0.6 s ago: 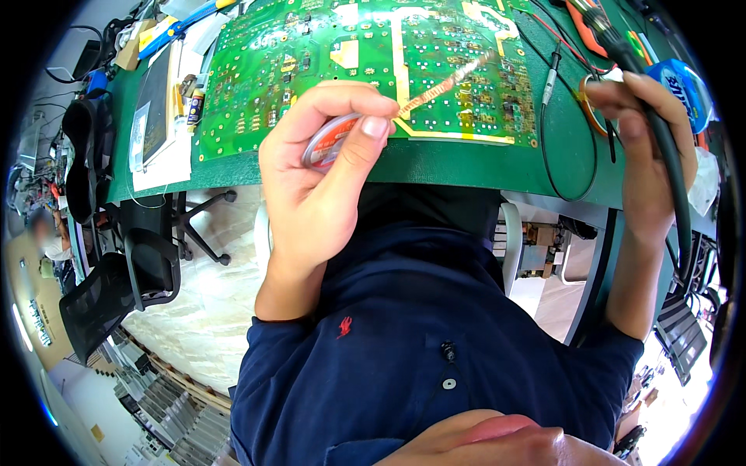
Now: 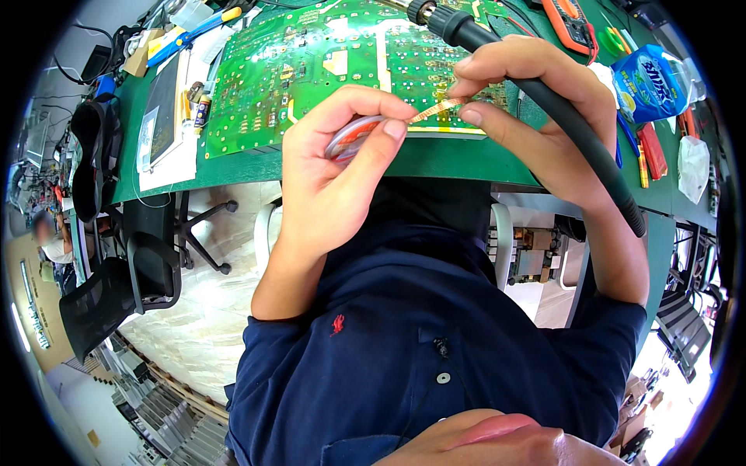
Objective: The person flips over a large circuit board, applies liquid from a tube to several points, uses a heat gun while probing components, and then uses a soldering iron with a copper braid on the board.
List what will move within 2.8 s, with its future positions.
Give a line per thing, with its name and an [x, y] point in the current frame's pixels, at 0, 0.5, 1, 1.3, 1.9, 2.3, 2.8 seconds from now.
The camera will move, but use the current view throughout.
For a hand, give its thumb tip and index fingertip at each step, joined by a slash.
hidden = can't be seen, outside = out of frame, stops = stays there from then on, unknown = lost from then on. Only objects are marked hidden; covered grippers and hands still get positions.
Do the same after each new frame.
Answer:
spool of copper desoldering braid: [353, 137] [367, 140] [386, 153] [418, 162] [368, 149] [387, 145] [379, 139]
black soldering iron: [495, 49] [484, 55] [481, 61] [482, 62] [506, 48] [502, 49] [522, 26]
left hand: [401, 121]/[407, 110] [431, 139]/[424, 126] [428, 133]/[422, 127] [445, 139]/[446, 131] [429, 143]/[426, 134] [446, 145]/[441, 128] [429, 138]/[429, 123]
right hand: [480, 109]/[467, 72] [482, 113]/[461, 85] [489, 120]/[454, 86] [503, 121]/[457, 92] [492, 112]/[464, 64] [491, 122]/[474, 72] [511, 103]/[494, 43]

